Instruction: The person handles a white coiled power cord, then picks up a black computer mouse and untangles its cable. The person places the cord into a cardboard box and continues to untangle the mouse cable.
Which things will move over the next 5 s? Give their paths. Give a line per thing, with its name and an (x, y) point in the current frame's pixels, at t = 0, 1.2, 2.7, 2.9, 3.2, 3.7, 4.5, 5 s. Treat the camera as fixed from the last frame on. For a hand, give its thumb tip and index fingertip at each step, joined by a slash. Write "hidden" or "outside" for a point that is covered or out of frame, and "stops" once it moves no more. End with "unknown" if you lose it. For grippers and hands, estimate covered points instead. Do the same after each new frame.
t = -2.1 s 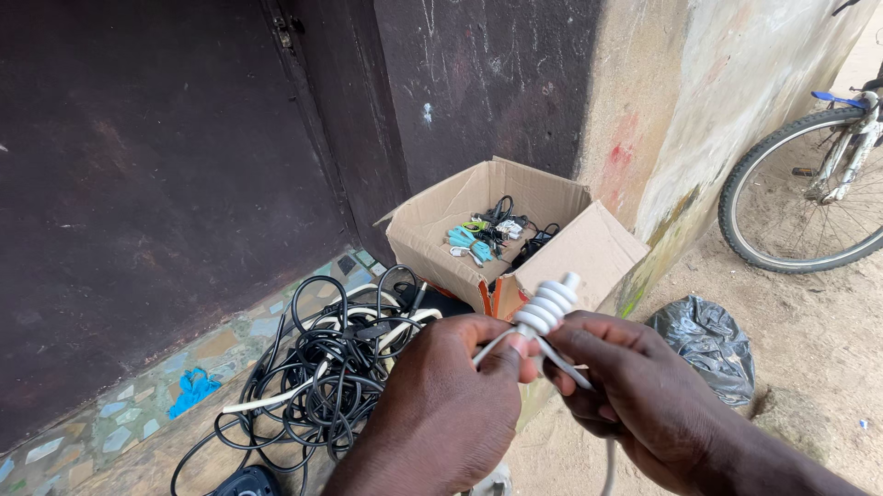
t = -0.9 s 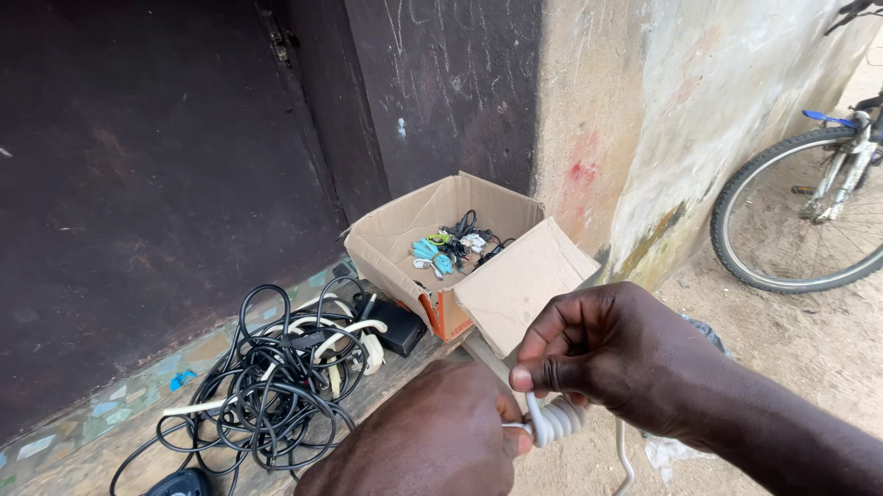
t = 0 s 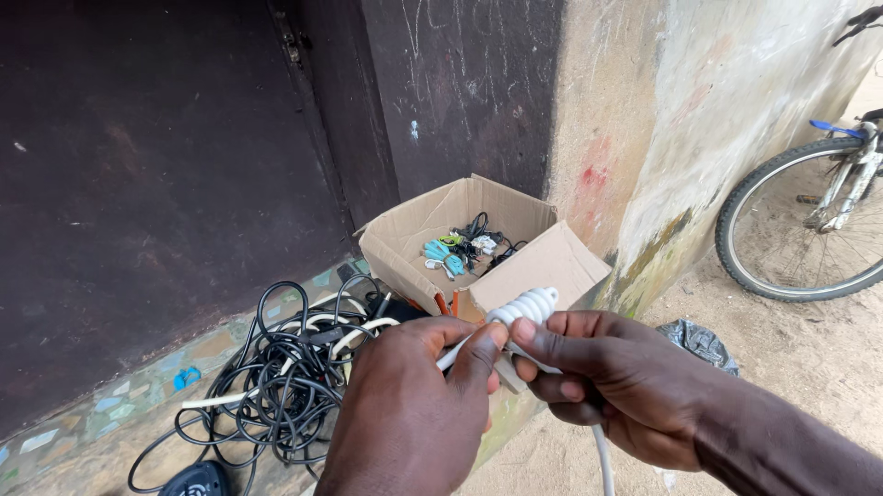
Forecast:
white coiled power cord: (516, 313) (411, 351) (458, 284) (445, 279) (414, 296) (506, 379) (452, 276) (426, 295)
left hand: (485, 338)/(482, 376) (386, 376)/(379, 393) (409, 334)/(408, 329) (411, 316)/(406, 304) (390, 321)/(389, 335) (443, 396)/(438, 422) (405, 307)/(401, 333) (397, 336)/(386, 343)
right hand: (525, 330)/(519, 358) (428, 341)/(431, 334) (464, 303)/(452, 336) (453, 294)/(450, 340) (427, 315)/(435, 351) (492, 334)/(492, 322) (449, 286)/(452, 335) (422, 334)/(427, 352)

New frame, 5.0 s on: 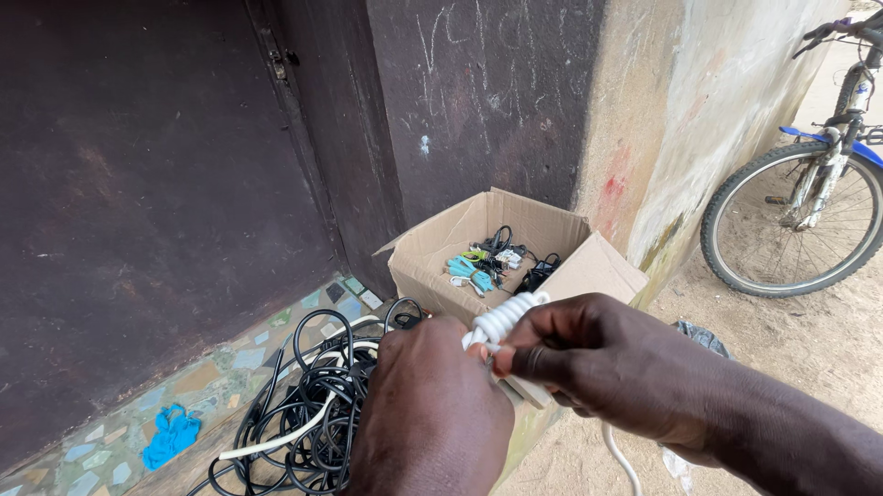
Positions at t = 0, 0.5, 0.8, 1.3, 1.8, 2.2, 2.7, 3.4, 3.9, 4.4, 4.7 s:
white coiled power cord: (502, 318) (549, 406) (628, 408) (547, 307) (543, 321) (510, 382) (631, 438) (519, 326) (500, 335) (507, 380) (568, 411)
left hand: (482, 366)/(462, 372) (490, 424)/(466, 442) (576, 425)/(575, 447) (520, 325)/(505, 334) (518, 361)/(490, 356) (501, 424)/(475, 425) (598, 456)/(581, 467) (475, 341)/(459, 362) (469, 357)/(456, 368) (498, 415)/(479, 431) (533, 454)/(509, 461)
right hand: (504, 360)/(504, 378) (522, 371)/(518, 352) (597, 349)/(573, 354) (559, 350)/(539, 367) (533, 337)/(545, 392) (539, 373)/(530, 364) (564, 370)/(553, 375) (526, 355)/(510, 393) (508, 385)/(504, 418) (534, 376)/(538, 358) (527, 368)/(539, 366)

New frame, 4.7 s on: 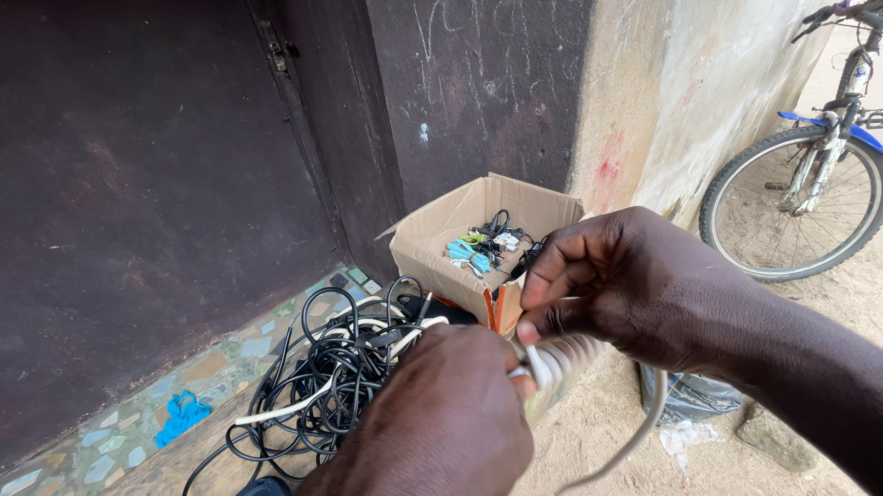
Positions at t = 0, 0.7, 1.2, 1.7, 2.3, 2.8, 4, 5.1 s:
white coiled power cord: (555, 360) (609, 316) (517, 279) (509, 263) (565, 366) (606, 328) (492, 295) (544, 270)
left hand: (522, 397)/(502, 408) (569, 349)/(549, 370) (481, 319)/(476, 339) (476, 309)/(455, 302) (507, 402)/(491, 405) (539, 375)/(527, 376) (485, 328)/(465, 306) (504, 309)/(492, 328)
right hand: (516, 321)/(529, 320) (566, 335)/(550, 345) (521, 311)/(530, 345) (489, 318)/(489, 339) (523, 332)/(519, 308) (571, 340)/(541, 338) (495, 325)/(504, 341) (533, 313)/(510, 330)

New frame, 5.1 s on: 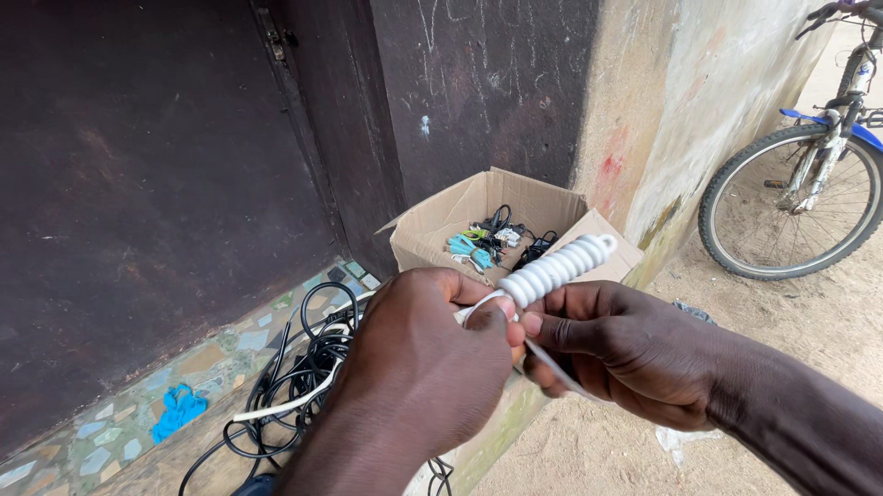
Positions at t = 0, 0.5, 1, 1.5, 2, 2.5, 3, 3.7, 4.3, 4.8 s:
white coiled power cord: (549, 273) (539, 251) (544, 273) (504, 268) (617, 388) (607, 274) (555, 249) (564, 233) (497, 283) (646, 387)
left hand: (508, 312)/(496, 331) (512, 307)/(474, 329) (523, 337)/(478, 341) (483, 326)/(461, 328) (536, 409)/(523, 404) (544, 307)/(504, 291) (532, 315)/(486, 305) (486, 275)/(529, 316) (473, 327)/(466, 332) (553, 419)/(539, 416)
right hand: (537, 316)/(513, 333) (524, 260)/(525, 320) (527, 281)/(538, 331) (518, 323)/(524, 340) (536, 327)/(534, 320) (570, 313)/(548, 328) (543, 277)/(543, 325) (564, 264)/(567, 302) (561, 331)/(581, 342) (572, 306)/(572, 314)

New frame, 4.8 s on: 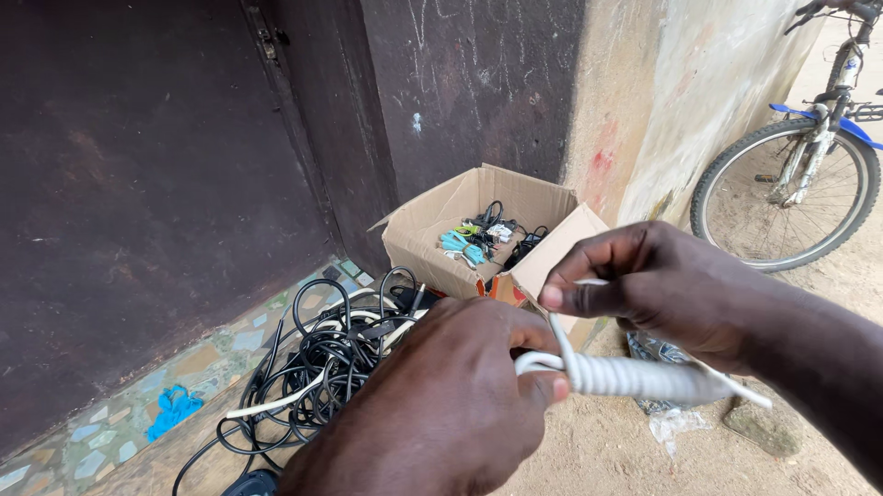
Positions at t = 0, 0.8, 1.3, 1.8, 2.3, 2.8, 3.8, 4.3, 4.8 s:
white coiled power cord: (636, 378) (531, 241) (530, 265) (582, 368) (682, 401) (625, 274) (539, 263) (508, 340) (656, 370)
left hand: (544, 410)/(530, 408) (494, 279)/(470, 288) (490, 312)/(465, 296) (522, 379)/(505, 362) (576, 398)/(553, 394) (549, 320)/(541, 336) (503, 326)/(481, 317) (490, 376)/(481, 332) (549, 391)/(525, 385)
right hand: (564, 299)/(564, 308) (522, 288)/(518, 320) (505, 297)/(515, 340) (531, 342)/(536, 343) (609, 330)/(593, 340) (562, 315)/(546, 331) (510, 295)/(527, 349) (534, 328)/(527, 331) (555, 308)/(543, 333)

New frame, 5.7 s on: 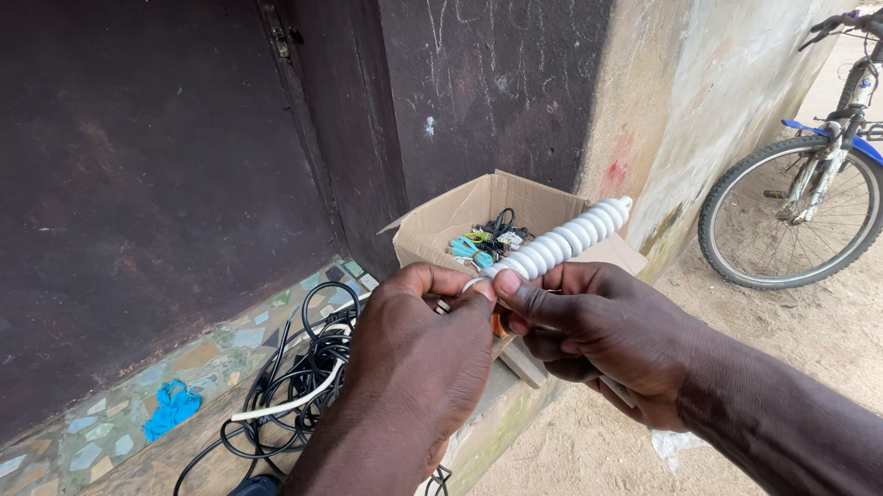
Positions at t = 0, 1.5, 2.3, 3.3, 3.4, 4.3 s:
white coiled power cord: (557, 245) (486, 260) (569, 323) (444, 315) (448, 319) (461, 316)
left hand: (477, 301)/(463, 311) (454, 293)/(443, 301) (500, 279)/(422, 283) (417, 209)/(463, 261) (422, 210)/(465, 261) (435, 184)/(475, 238)
right hand: (507, 279)/(505, 319) (518, 316)/(481, 280) (525, 242)/(506, 257) (514, 215)/(488, 226) (521, 218)/(495, 229) (501, 215)/(495, 222)

